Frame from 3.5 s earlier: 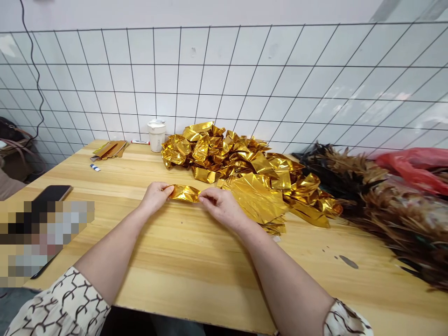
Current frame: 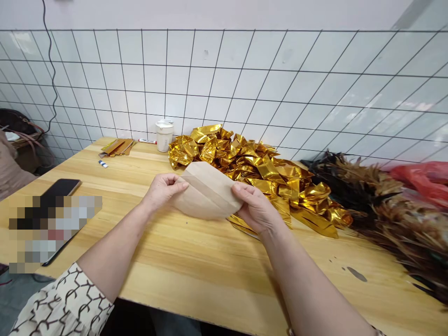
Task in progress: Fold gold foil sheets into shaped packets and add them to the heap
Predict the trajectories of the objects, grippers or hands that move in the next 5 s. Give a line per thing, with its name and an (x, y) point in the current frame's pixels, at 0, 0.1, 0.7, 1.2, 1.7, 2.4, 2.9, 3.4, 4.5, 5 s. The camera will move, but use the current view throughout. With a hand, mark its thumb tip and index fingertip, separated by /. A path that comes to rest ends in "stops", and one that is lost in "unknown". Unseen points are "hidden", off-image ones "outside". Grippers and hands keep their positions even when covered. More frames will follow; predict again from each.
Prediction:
gold foil sheet with paper backing: (206, 191) (201, 194) (198, 202) (197, 197) (191, 189) (203, 208) (192, 203) (190, 201) stops
left hand: (194, 185)/(184, 188) (190, 178)/(181, 182) (188, 184)/(182, 180) (177, 174)/(177, 173) (188, 183)/(184, 178) (192, 212)/(195, 199) (180, 190)/(185, 184) unknown
right hand: (228, 186)/(226, 191) (225, 189)/(219, 191) (214, 194)/(210, 189) (214, 196)/(213, 193) (203, 207)/(194, 192) (214, 192)/(220, 193) (205, 209)/(210, 215) (206, 207)/(204, 209) (187, 221)/(194, 203) (195, 218)/(199, 204)

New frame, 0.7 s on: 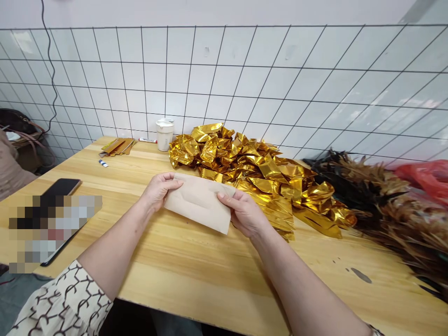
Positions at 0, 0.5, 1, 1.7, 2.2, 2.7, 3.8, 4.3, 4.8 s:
gold foil sheet with paper backing: (199, 202) (197, 197) (191, 188) (203, 208) (193, 203) (191, 201) (189, 199) stops
left hand: (188, 183)/(182, 180) (177, 173)/(177, 172) (188, 183)/(184, 177) (192, 212)/(196, 198) (181, 189)/(186, 184) unknown
right hand: (215, 194)/(211, 189) (215, 196)/(214, 192) (203, 207)/(195, 191) (214, 191)/(220, 193) (206, 209)/(210, 215) (207, 206)/(205, 208) (188, 221)/(195, 203) (196, 218)/(199, 204) (193, 215)/(194, 202)

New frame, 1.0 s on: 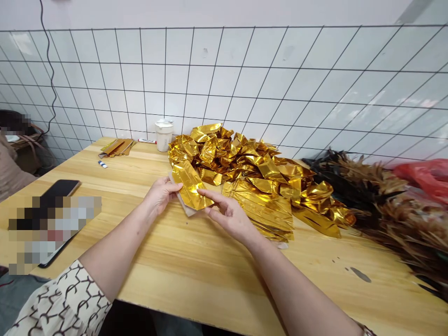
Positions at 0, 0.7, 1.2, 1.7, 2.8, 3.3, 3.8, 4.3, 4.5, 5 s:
gold foil sheet with paper backing: (190, 189) (203, 208) (192, 203) (190, 201) stops
left hand: (188, 183)/(183, 177) (191, 212)/(195, 199) (180, 190)/(185, 184) unknown
right hand: (203, 207)/(194, 192) (213, 192)/(220, 193) (205, 209)/(210, 215) (206, 207)/(204, 209) (187, 221)/(194, 203) (195, 218)/(199, 204) (192, 215)/(194, 203) (200, 210)/(202, 216) (205, 208)/(209, 217) (206, 203)/(204, 191)

